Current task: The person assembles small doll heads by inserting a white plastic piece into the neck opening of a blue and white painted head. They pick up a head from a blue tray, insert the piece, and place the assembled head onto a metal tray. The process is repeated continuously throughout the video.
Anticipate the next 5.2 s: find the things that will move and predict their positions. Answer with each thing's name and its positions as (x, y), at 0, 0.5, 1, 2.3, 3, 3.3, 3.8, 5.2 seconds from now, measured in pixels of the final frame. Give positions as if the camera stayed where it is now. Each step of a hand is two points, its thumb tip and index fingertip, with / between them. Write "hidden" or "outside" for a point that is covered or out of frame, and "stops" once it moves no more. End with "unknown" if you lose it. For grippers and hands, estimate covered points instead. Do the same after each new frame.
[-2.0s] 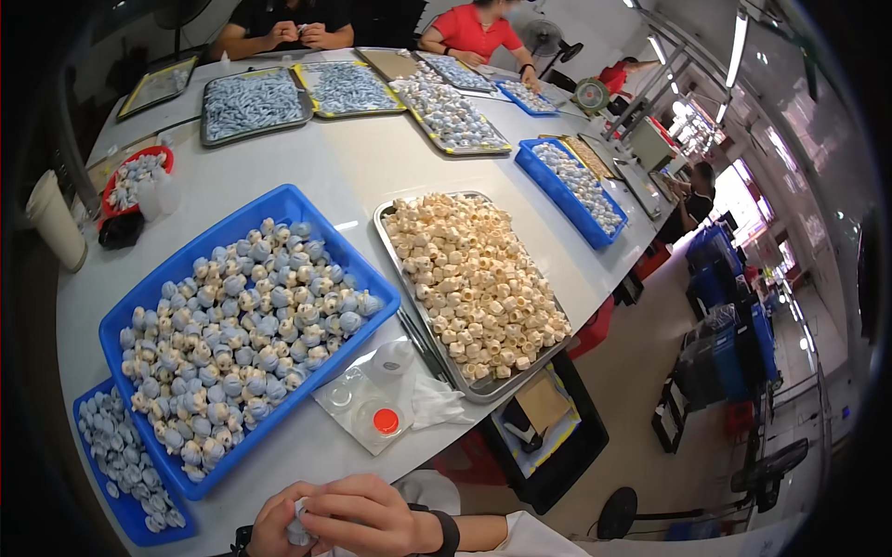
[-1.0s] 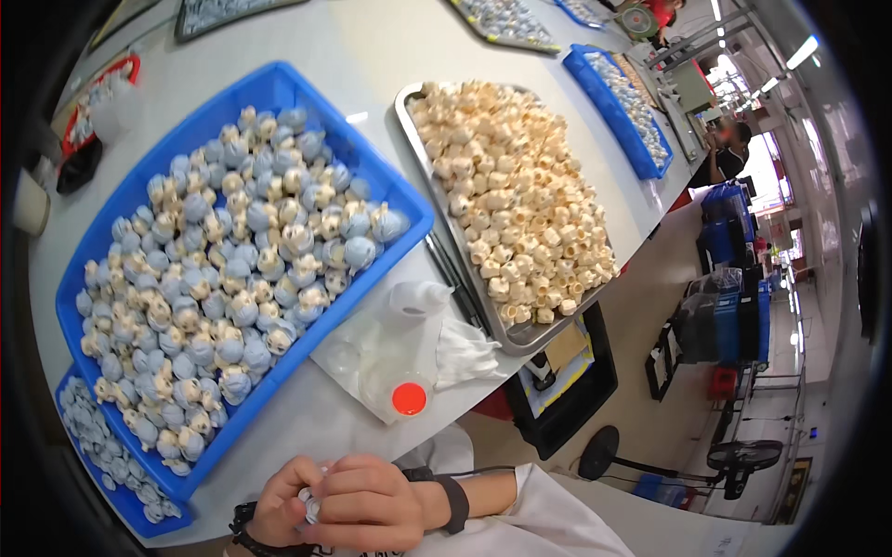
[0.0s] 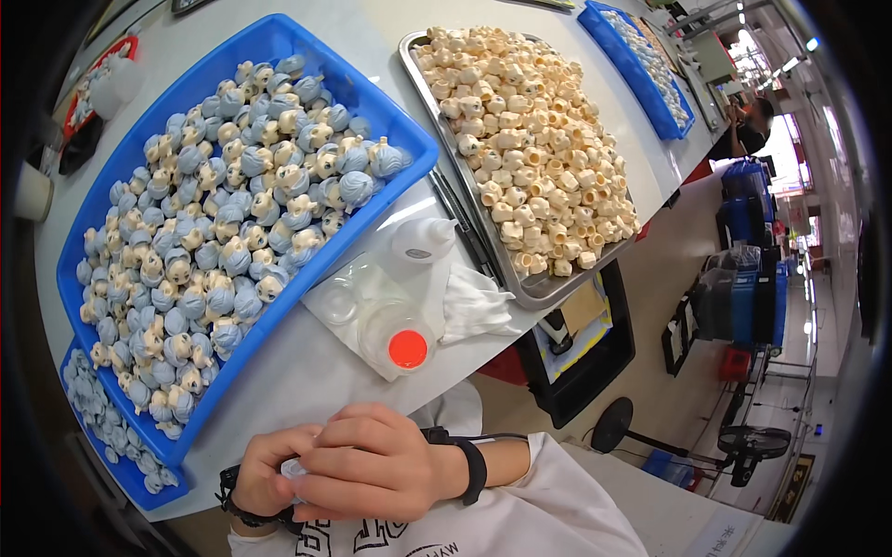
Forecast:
bunch of light blue doll hair pieces: (294, 473) (274, 476) (267, 455) (294, 475) (264, 451) (297, 458) (292, 467) (275, 449)
cream doll head: hidden hidden hidden hidden (594, 267) (351, 463) (344, 474) (439, 355)
light blue doll hair piece: hidden hidden hidden hidden (300, 451) (338, 464) (325, 470) (314, 459)
left hand: (277, 487)/(326, 467) (243, 444)/(291, 421) (239, 445)/(276, 447) (287, 487)/(319, 453) (295, 472)/(294, 429) (322, 481)/(337, 442) (319, 491)/(337, 454) (304, 481)/(311, 437)
right hand: (306, 499)/(305, 477) (296, 477)/(279, 448) (293, 473)/(280, 447) (377, 492)/(370, 458) (587, 287)/(601, 264) (375, 483)/(357, 471) (356, 468)/(323, 456) (449, 371)/(437, 341)

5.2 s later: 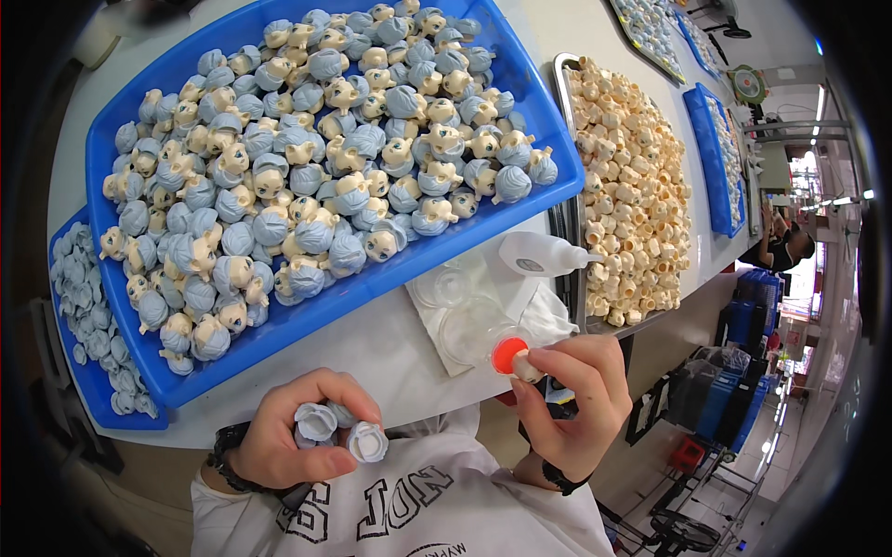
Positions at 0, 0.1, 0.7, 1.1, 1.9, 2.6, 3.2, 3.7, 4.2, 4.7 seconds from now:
bunch of light blue doll hair pieces: (321, 422) (320, 424) (322, 425) (326, 420) (344, 454) (335, 456) (330, 458) (259, 425) (324, 428) (340, 441)
cream doll head: (527, 366) (529, 369) (402, 437) (391, 433) (401, 474) (398, 477) (381, 484) hidden hidden hidden
cream doll head: hidden hidden hidden hidden hidden hidden hidden hidden (642, 309) (436, 498)
light blue doll hair piece: (367, 443) (369, 440) (378, 434) (375, 433) (385, 472) (379, 471) (366, 480) hidden hidden hidden
left hand: (352, 466)/(366, 417) (354, 464)/(368, 416) (372, 457)/(384, 409) (372, 450)/(381, 388) (385, 490)/(396, 452) (383, 503)/(395, 453) (374, 505)/(379, 470) (219, 424)/(285, 441) (302, 384)/(360, 439) (381, 484)/(399, 429)
right hand: (523, 383)/(540, 354) (523, 386)/(543, 359) (411, 450)/(418, 429) (386, 459)/(391, 410) (382, 476)/(400, 447) (396, 484)/(404, 452) (385, 476)/(386, 455) (626, 320)/(640, 305) (631, 316)/(652, 309) (412, 503)/(435, 492)

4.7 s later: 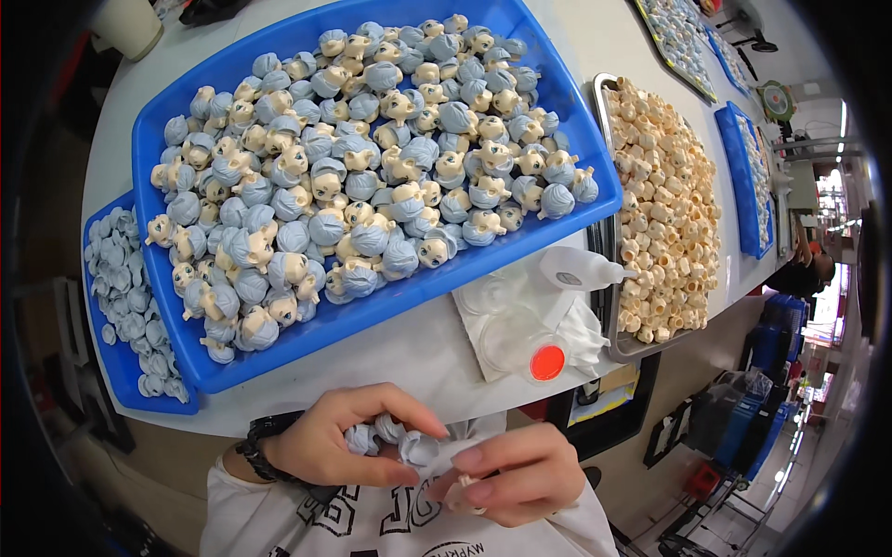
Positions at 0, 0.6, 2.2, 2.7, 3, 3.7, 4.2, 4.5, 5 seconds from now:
bunch of light blue doll hair pieces: (376, 436) (378, 447) (354, 417) (381, 413) (382, 412) (378, 443) (375, 464) (300, 408) (357, 416)
cream doll head: (464, 494) hidden (558, 379) (468, 460) (447, 451) (432, 464) (416, 486) hidden hidden
light blue doll hair piece: (420, 450) (415, 457) (393, 425) (435, 449) (429, 447) (417, 461) (402, 478) hidden hidden
left hand: (412, 479)/(435, 428) (404, 480)/(431, 445) (379, 455)/(419, 405) (430, 478)/(444, 412) (429, 478)/(446, 414) (416, 481)/(416, 457) (380, 505)/(421, 460) (259, 416)/(318, 344) (383, 444)/(392, 422)
right hand: (440, 499)/(465, 487) (414, 488)/(420, 445) (548, 391)/(572, 372) (459, 466)/(486, 451) (450, 456)/(461, 439) (394, 488)/(425, 436) (409, 516)/(440, 454) (651, 336)/(678, 323) (667, 323)/(676, 320)

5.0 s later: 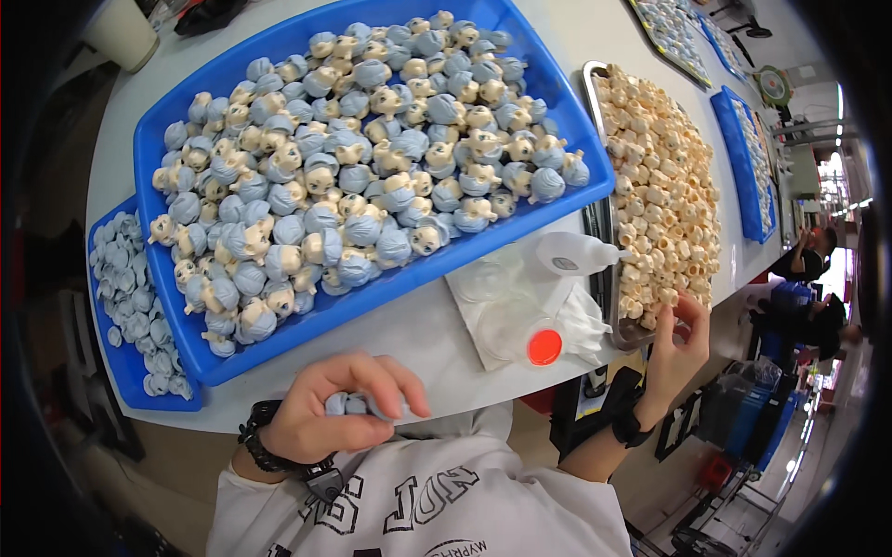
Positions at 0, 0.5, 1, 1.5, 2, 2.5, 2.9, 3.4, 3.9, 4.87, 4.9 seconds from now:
bunch of light blue doll hair pieces: (355, 405) (371, 409) (386, 421) (388, 409) (367, 391) (349, 401) (345, 400) (350, 402) (364, 414) stops
cream doll head: (668, 298) (605, 418) (572, 379) (558, 359) (558, 361) (492, 446) (423, 415) (417, 417) (418, 441) hidden hidden
light blue doll hair piece: hidden hidden hidden (403, 401) (378, 389) (403, 413) (399, 409) (401, 418) hidden hidden hidden
left hand: (382, 434)/(390, 411) (387, 427)/(429, 381) (359, 408)/(418, 400) (374, 393)/(426, 392) (353, 388)/(401, 372) (390, 435)/(405, 388) (397, 438)/(405, 387) (394, 420)/(408, 383) (398, 427)/(425, 406) (352, 354)/(406, 384) (357, 360)/(409, 384)
right hand: (670, 308)/(679, 304) (606, 442)/(613, 400) (566, 393)/(587, 361) (552, 378)/(569, 340) (552, 373)/(569, 346) (488, 444)/(510, 426) (429, 431)/(437, 399) (390, 441)/(404, 384) (387, 453)/(409, 399) outside (443, 556)/(451, 544)

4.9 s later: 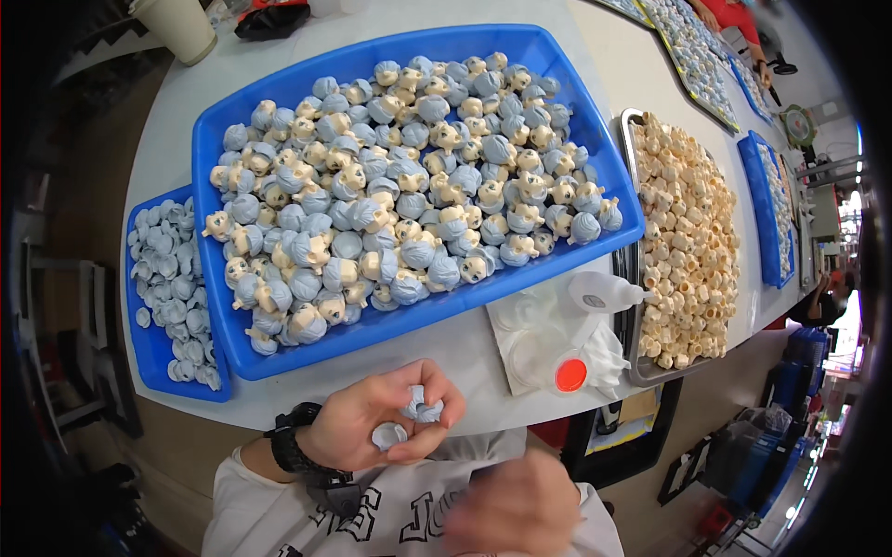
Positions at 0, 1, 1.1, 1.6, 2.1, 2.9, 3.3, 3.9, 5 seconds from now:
cream doll head: hidden hidden hidden (650, 349) (657, 354) (611, 413) (582, 387) (587, 392) (475, 456)
light blue doll hair piece: hidden hidden hidden (433, 422) (444, 436) (445, 440) (451, 441) (450, 433) (459, 451)
left hand: (403, 370)/(447, 398) (423, 466)/(440, 436) (409, 448)/(436, 427) (420, 441)/(433, 396) (428, 457)/(448, 411) (431, 462)/(447, 414) (436, 468)/(455, 419) (437, 457)/(454, 406) (448, 474)/(460, 430)
right hand: outside/(475, 544) (457, 488)/(454, 469) (549, 466)/(555, 446) (647, 364)/(662, 350) (655, 366)/(667, 354) (607, 423)/(632, 401) (579, 401)/(597, 376) (582, 405)/(602, 384) (492, 463)/(497, 434)

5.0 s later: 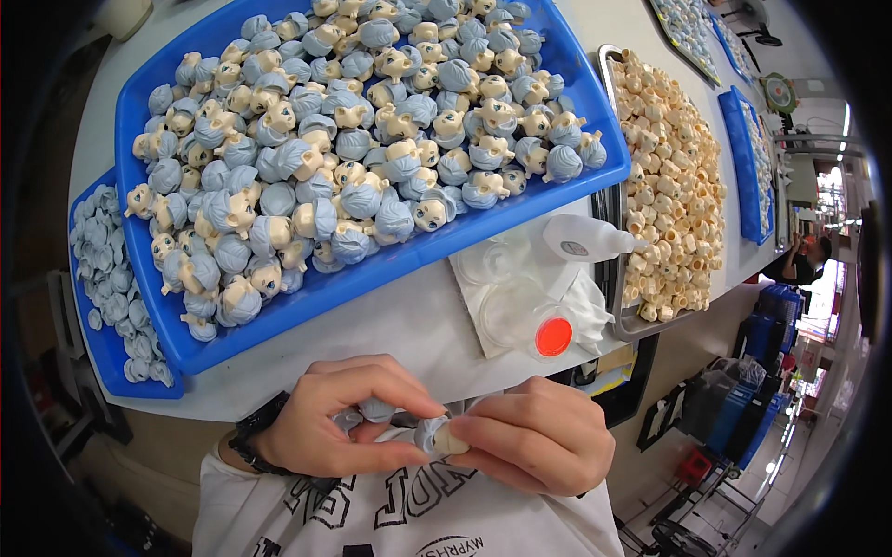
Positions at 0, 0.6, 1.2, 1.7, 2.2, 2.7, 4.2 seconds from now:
bunch of light blue doll hair pieces: (368, 412) (373, 414) (348, 401) (325, 389) (375, 402) (382, 416) (404, 465)
left hand: (421, 460)/(428, 409) (418, 453)/(430, 336) (393, 448)/(448, 420) (303, 345)/(364, 325) (349, 370)/(425, 368) (371, 440)/(414, 399) (389, 489)/(449, 443)
right hand: (468, 444)/(472, 414) (428, 447)/(439, 401) (437, 488)/(472, 426) outside/(697, 550) outside (631, 319)/(637, 289) (503, 458)/(538, 465)

